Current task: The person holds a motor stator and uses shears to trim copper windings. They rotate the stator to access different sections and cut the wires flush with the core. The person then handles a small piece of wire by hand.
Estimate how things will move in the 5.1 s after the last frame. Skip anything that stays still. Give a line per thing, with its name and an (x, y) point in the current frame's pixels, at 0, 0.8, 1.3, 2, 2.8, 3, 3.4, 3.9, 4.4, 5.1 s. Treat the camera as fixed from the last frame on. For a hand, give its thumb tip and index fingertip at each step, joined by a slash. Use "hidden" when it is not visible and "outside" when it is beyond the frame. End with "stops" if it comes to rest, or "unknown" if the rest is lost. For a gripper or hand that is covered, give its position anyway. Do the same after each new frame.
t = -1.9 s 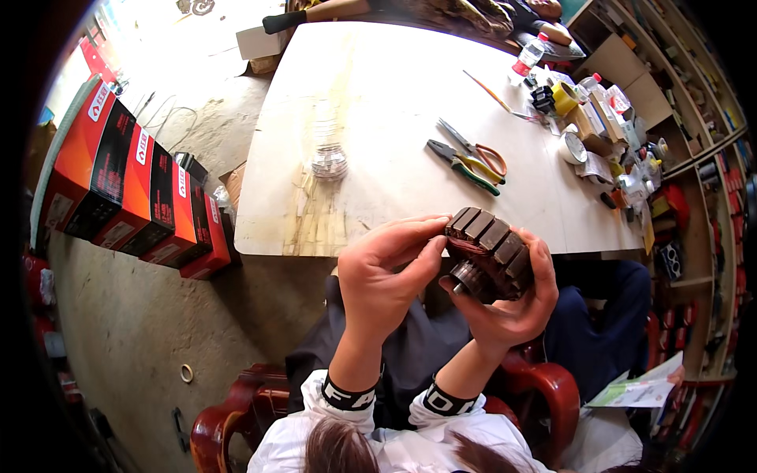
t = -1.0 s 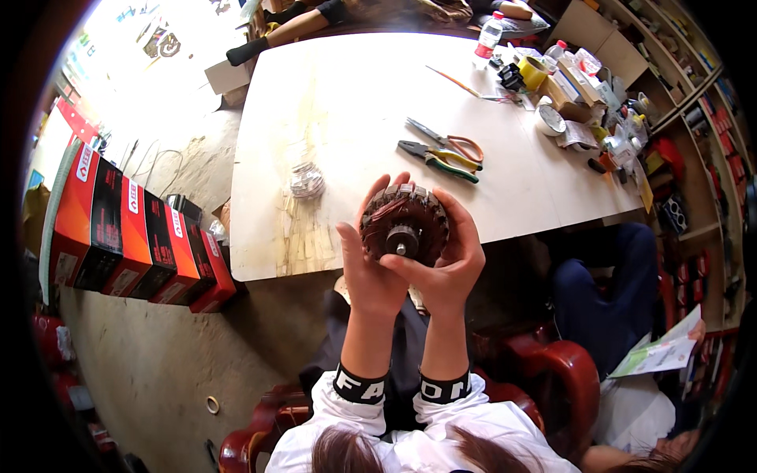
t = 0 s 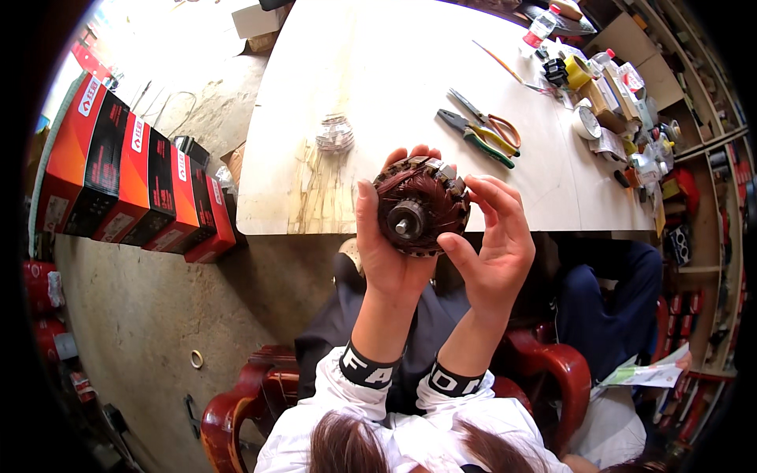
copper-wound motor stator: (421, 206) (420, 206) (420, 200) (413, 192) (412, 191) (412, 190) (415, 189) (414, 188) (409, 187) (386, 176)
left hand: (352, 184)/(403, 147) (352, 183)/(402, 147) (359, 178)/(406, 146) (357, 184)/(403, 143) (357, 185)/(399, 142) (358, 186)/(397, 143) (360, 186)/(402, 145) (358, 184)/(396, 142) (355, 184)/(388, 143) (374, 196)/(378, 145)
right hand: (434, 235)/(473, 180) (459, 232)/(468, 183) (464, 223)/(468, 176) (447, 228)/(462, 169) (442, 227)/(461, 167) (443, 226)/(460, 168) (445, 222)/(460, 168) (445, 221)/(459, 168) (429, 228)/(455, 164) (410, 206)/(433, 159)

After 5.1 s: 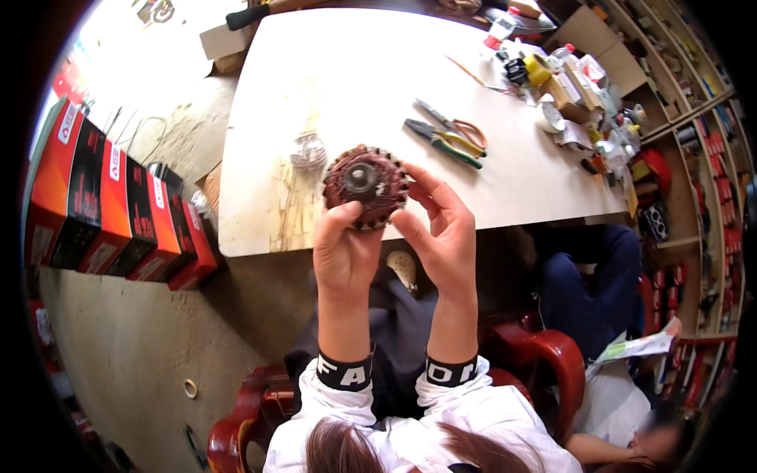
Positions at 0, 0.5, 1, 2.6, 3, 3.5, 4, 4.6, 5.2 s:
copper-wound motor stator: (365, 187) (337, 179) (312, 182) (311, 184) (319, 184) (323, 183) (322, 192) (361, 222) (336, 232)
green and yellow pliers: (442, 140) (442, 140) (438, 139) (431, 170) stops
left hand: (356, 207)/(355, 159) (327, 198)/(323, 150) (302, 206)/(291, 151) (301, 207)/(288, 154) (301, 200)/(301, 161) (310, 195)/(308, 159) (316, 194)/(314, 169) (350, 217)/(352, 204) (325, 232)/(326, 216)
right hand: (391, 214)/(407, 167) (457, 150)/(467, 141) (455, 153)/(461, 147) (644, 263)/(532, 352) (605, 286)/(508, 392) (611, 303)/(510, 393) (618, 301)/(519, 377) (467, 162)/(474, 157) (466, 147)/(476, 140)

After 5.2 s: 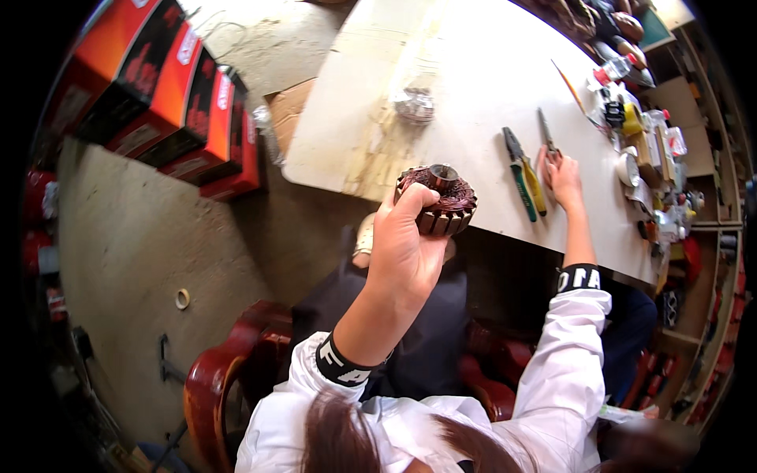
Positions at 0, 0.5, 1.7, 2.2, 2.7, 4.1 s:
copper-wound motor stator: (436, 200) (251, 428) stops
orange-handled shears: (551, 147) (454, 364) (335, 458) (335, 456) (333, 454) (333, 449)
left hand: (427, 195)/(430, 179) (248, 439)/(243, 399) (247, 445)/(236, 400) (249, 441)/(234, 397) stops
right hand: (551, 164)/(562, 161) (495, 349)/(456, 342) (389, 413)/outside (392, 411)/outside (388, 416)/outside (380, 403)/(378, 472)

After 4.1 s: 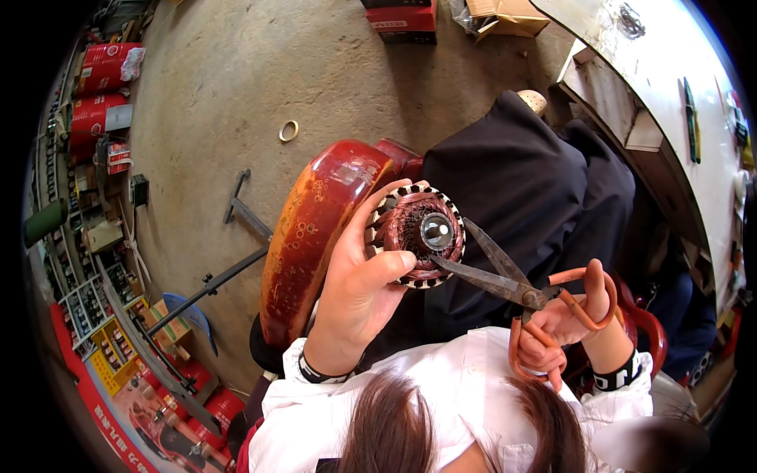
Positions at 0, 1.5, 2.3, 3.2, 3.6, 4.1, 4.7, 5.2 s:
copper-wound motor stator: (415, 235) (408, 218) (401, 219) (427, 219) (436, 216) (422, 209) (418, 216) (416, 215)
orange-handled shears: (531, 298) (505, 306) (490, 308) (468, 296) (496, 304) (515, 304) stops
left hand: (412, 257)/(411, 185) (400, 240)/(407, 176) (368, 196)/(383, 168) (393, 195)/(418, 179) (382, 184)/(422, 173) (368, 185)/(398, 165) (372, 192)/(395, 169) (378, 193)/(393, 170)
right hand: (603, 242)/(555, 352) (588, 314)/(511, 345) (518, 356)/(501, 329) (468, 365)/(485, 298) (513, 384)/(508, 318) (549, 372)/(522, 326) (550, 367)/(520, 326) (541, 370)/(519, 325)

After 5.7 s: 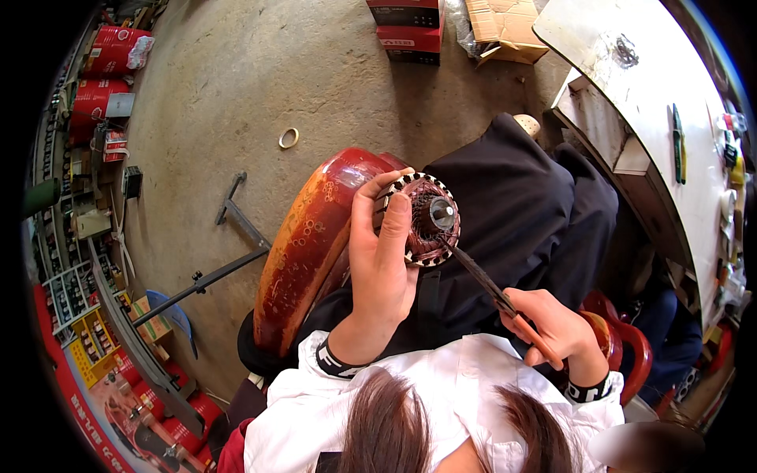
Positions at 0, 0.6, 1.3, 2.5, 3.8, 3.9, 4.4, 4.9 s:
orange-handled shears: (506, 306) (506, 288) (510, 294) (526, 319) (500, 310) (498, 312) (488, 296) (509, 313)
left hand: (389, 195)/(402, 176) (381, 188)/(406, 182) (382, 198)/(409, 188) (370, 193)/(409, 175) (351, 187)/(393, 169) (350, 187)/(392, 169) (372, 186)/(415, 175) (373, 199)/(416, 178)
right hand: (520, 374)/(514, 322) (502, 334)/(520, 284) (511, 335)/(529, 287) (594, 311)/(545, 366) (568, 278)/(513, 368) (565, 280)/(509, 370) (557, 314)/(493, 354) (588, 305)/(510, 374)

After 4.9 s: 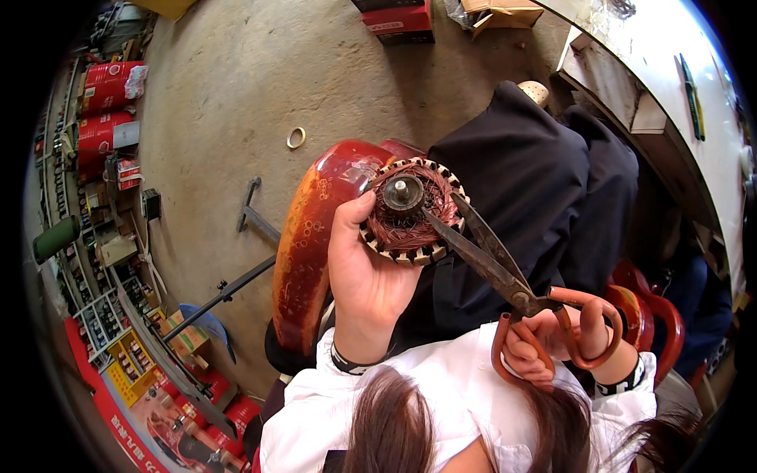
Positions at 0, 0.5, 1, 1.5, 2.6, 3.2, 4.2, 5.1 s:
copper-wound motor stator: (413, 210) (412, 212) (409, 210) (406, 210) (415, 215) (414, 217) (407, 212) (394, 202)
orange-handled shears: (524, 302) (530, 301) (524, 307) (528, 311) (524, 301) (533, 315) (523, 311) (498, 312)
left hand: (362, 192)/(409, 163) (361, 192)/(406, 164) (366, 199)/(404, 160) (376, 204)/(383, 158) (382, 206)/(397, 163) (381, 218)/(395, 161) (376, 216)/(388, 158) (359, 203)/(364, 155)
right hand: (610, 291)/(530, 367) (615, 274)/(536, 366) (605, 280)/(537, 371) (606, 295)/(552, 363) (565, 343)/(552, 338) (599, 318)/(563, 360) (583, 298)/(536, 362) (563, 328)/(516, 359)

